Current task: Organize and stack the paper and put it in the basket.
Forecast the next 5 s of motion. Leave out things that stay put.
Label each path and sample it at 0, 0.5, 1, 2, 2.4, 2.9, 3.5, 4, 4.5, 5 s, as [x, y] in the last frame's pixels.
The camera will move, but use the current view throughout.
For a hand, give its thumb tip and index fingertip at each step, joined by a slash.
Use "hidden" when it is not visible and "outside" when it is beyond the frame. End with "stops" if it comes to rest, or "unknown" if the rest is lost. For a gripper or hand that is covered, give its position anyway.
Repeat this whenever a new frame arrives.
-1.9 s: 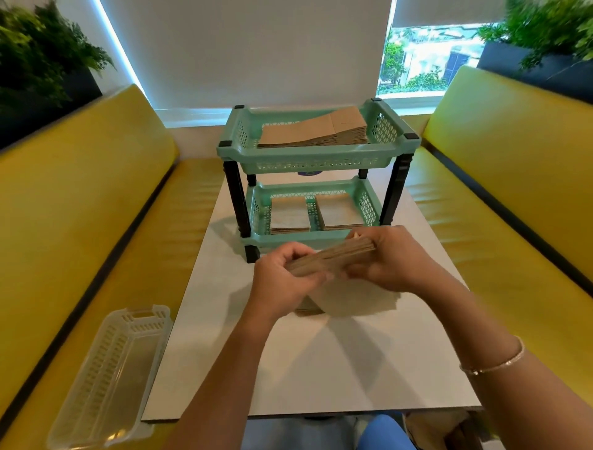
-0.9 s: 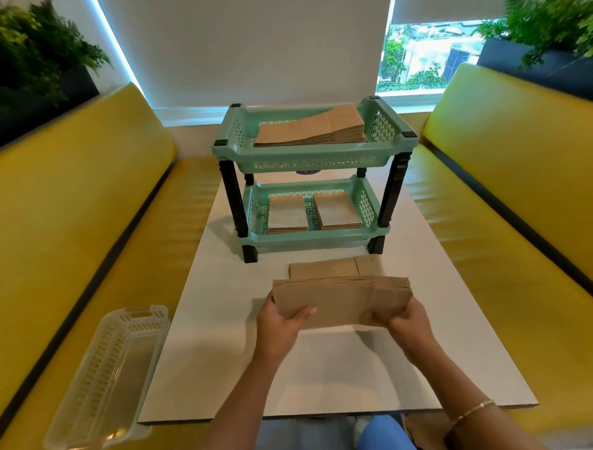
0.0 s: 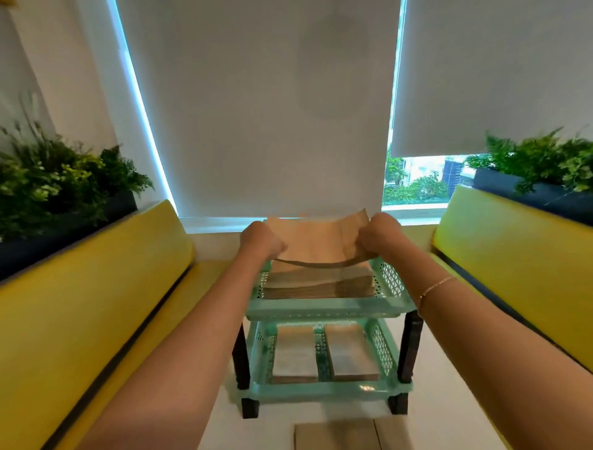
bundle of large brown paper bags: [320, 241] [320, 262] stops
bundle of large brown paper bags: [350, 434] [350, 434] [350, 434] outside outside outside [356, 438] [356, 422] outside [340, 312]
left hand: [285, 242]/[267, 237] [289, 261]/[274, 264] [304, 254]/[279, 244] outside outside/[305, 435] outside outside/[330, 426] outside/[327, 428] outside/[321, 449] [341, 363]/[322, 349]
right hand: [365, 229]/[369, 228] [356, 256]/[365, 258] [354, 236]/[368, 219] outside outside outside outside/[362, 449] [377, 448]/[396, 406] outside [350, 383]/[350, 369]

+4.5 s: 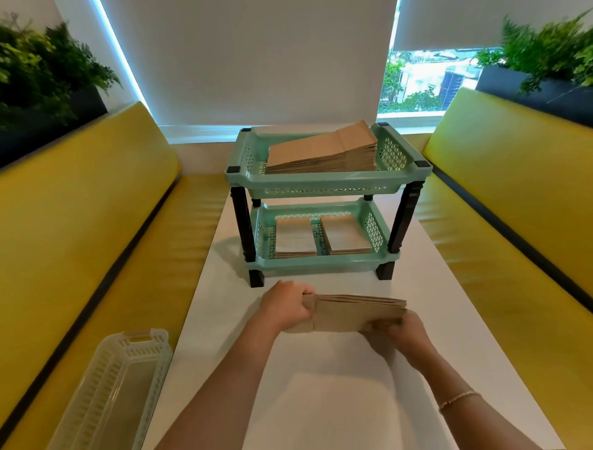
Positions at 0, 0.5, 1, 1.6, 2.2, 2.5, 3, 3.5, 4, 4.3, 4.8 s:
bundle of large brown paper bags: [350, 313] [347, 170] [335, 89] [326, 136] hidden hidden hidden hidden hidden hidden hidden
thick stack of large brown paper bags: [322, 164] [322, 164] [322, 164] [322, 164] [327, 154] [326, 148] [328, 128] [330, 142] stops
left hand: [311, 307]/[321, 298] [346, 219]/[329, 209] [284, 88]/[264, 86] [288, 150]/[275, 152] [286, 168]/[281, 169] [287, 170]/[286, 169] [302, 139]/[283, 123] [327, 148]/[305, 118] [337, 156]/[326, 115] stops
right hand: [370, 329]/[372, 318] [353, 238]/[352, 230] [381, 108]/[379, 105] [353, 132]/[356, 138] [336, 130]/[350, 149] [335, 146]/[340, 152] [359, 156]/[347, 133] [357, 162]/[345, 145] [391, 73]/[355, 111] [395, 61]/[362, 107] [396, 86]/[357, 120]

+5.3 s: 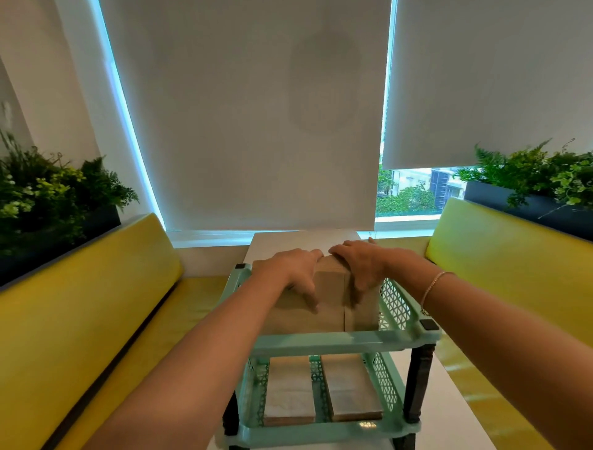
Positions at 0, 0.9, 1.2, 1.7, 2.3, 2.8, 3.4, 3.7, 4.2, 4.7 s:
thick stack of large brown paper bags: [320, 299] [313, 294] [311, 289] [313, 278] [315, 295] [318, 298] [320, 297] [324, 301] stops
stack of small brown paper bags: [351, 386] [351, 386] [351, 386] [351, 386] [351, 386] [351, 386] [351, 386] [351, 386] [347, 374] [349, 380]
left hand: [320, 309]/[322, 262] [279, 302]/[267, 278] [276, 288]/[269, 268] [271, 280]/[267, 264] [271, 294]/[273, 296] [267, 293]/[264, 300] [288, 271]/[258, 272] [320, 288]/[320, 293] [345, 390]/[336, 393] [348, 388]/[352, 394]
right hand: [347, 299]/[326, 249] [361, 306]/[346, 274] [354, 300]/[341, 266] [348, 285]/[343, 272] [346, 273]/[356, 284] [347, 277]/[359, 292] [354, 255]/[366, 271] [348, 309]/[352, 319] [356, 392]/[359, 401] [352, 389]/[352, 390]

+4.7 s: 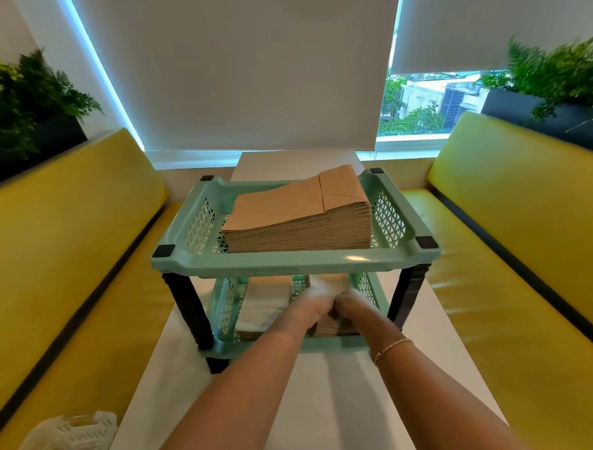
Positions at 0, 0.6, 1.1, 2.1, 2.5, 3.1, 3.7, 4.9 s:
stack of small brown paper bags: [332, 299] [333, 317] [338, 401] [336, 396] [332, 365] [329, 300] stops
left hand: [329, 306]/[333, 311] [332, 312]/[326, 316] [334, 449]/[302, 390] [319, 442]/[295, 389] [319, 410]/[304, 370] [323, 303]/[319, 304] [318, 309]/[310, 306] [261, 321]/[268, 323]
right hand: [334, 306]/[333, 308] [329, 316]/[337, 320] outside/[348, 410] [327, 442]/[343, 406] [333, 419]/[344, 385] [340, 299]/[339, 297] [346, 304]/[350, 309] [266, 319]/[275, 322]

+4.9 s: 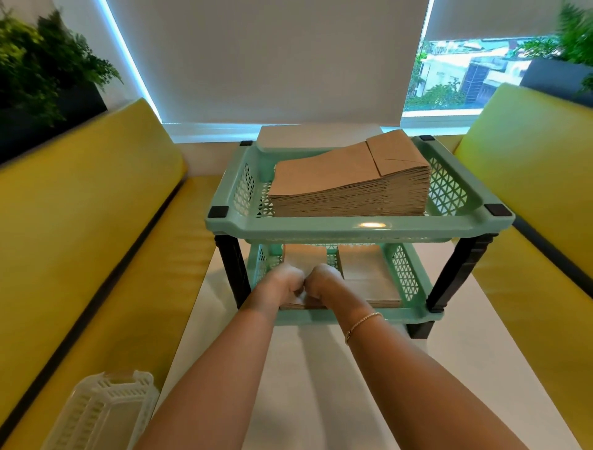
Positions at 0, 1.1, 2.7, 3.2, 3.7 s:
stack of small brown paper bags: [304, 269] [349, 374] [311, 273] [305, 272] [305, 271]
left hand: [298, 291]/[305, 293] [342, 408]/[311, 359] [302, 283]/[295, 285] [302, 288]/[297, 288] [297, 292]/[298, 297]
right hand: [302, 290]/[310, 293] [341, 419]/[354, 377] [322, 281]/[326, 286] unknown

